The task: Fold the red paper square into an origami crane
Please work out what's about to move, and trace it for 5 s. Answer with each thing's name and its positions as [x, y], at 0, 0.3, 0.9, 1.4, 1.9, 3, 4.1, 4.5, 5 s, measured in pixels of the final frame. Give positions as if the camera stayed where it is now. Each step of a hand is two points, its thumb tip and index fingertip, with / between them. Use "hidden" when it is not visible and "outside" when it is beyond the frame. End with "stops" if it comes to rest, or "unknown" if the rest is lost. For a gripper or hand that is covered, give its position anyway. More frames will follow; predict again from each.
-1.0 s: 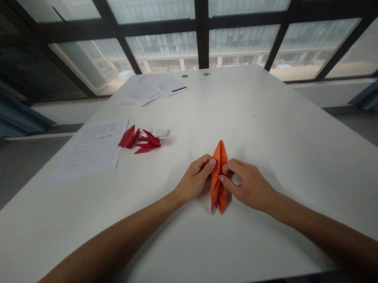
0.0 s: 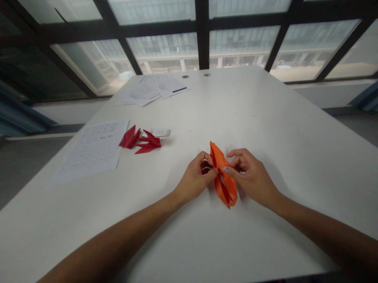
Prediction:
orange origami paper: [223, 175] [227, 171] [220, 169] [219, 173] [222, 174] [222, 165] [220, 159] [220, 155] [221, 153]
left hand: [221, 170]/[211, 167] [218, 167]/[216, 159] [215, 165]/[208, 155] [217, 166]/[212, 155] [218, 165]/[214, 154] [225, 170]/[220, 167] [205, 150]/[206, 157] [201, 148]/[203, 155] [208, 157]/[201, 145]
right hand: [224, 167]/[226, 159] [230, 157]/[225, 156] [228, 164]/[223, 155] [227, 169]/[223, 155] [227, 174]/[220, 162] [227, 165]/[228, 164] [234, 152]/[231, 153] [238, 148]/[238, 137] [238, 152]/[235, 140]

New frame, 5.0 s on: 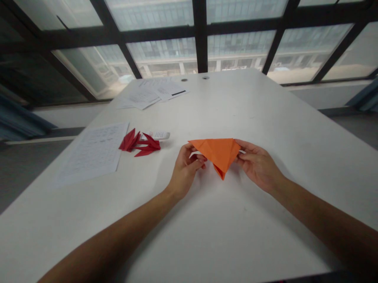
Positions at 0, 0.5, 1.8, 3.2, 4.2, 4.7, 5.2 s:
orange origami paper: [219, 154] [227, 165] [219, 163] [220, 167] [219, 162] [222, 165] [220, 174]
left hand: [206, 158]/[199, 146] [207, 162]/[209, 160] [204, 154]/[206, 150] [195, 156]/[196, 154] [206, 169]/[210, 154] [196, 164]/[206, 152] [208, 179]/[209, 174]
right hand: [236, 153]/[232, 142] [231, 154]/[231, 151] [223, 171]/[221, 157] [229, 189]/[226, 196] [211, 207]/[206, 188] [210, 214]/[204, 186] [222, 180]/[215, 174]

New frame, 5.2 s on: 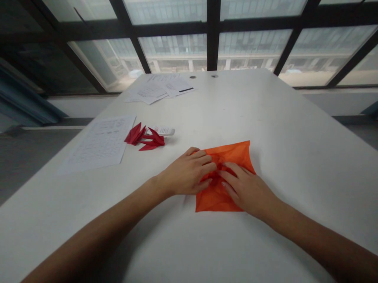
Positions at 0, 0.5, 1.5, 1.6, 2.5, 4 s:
orange origami paper: [223, 175] [226, 177] [219, 164] [218, 164] [219, 149] [216, 150]
left hand: [211, 179]/[212, 174] [219, 181]/[221, 163] [190, 156]/[199, 158] [191, 158]/[200, 159] [197, 160]/[197, 165] [196, 156]/[198, 152]
right hand: [225, 181]/[218, 174] [222, 183]/[221, 166] [252, 156]/[236, 147] [252, 158]/[236, 150] [240, 157]/[236, 152] [241, 156]/[236, 150]

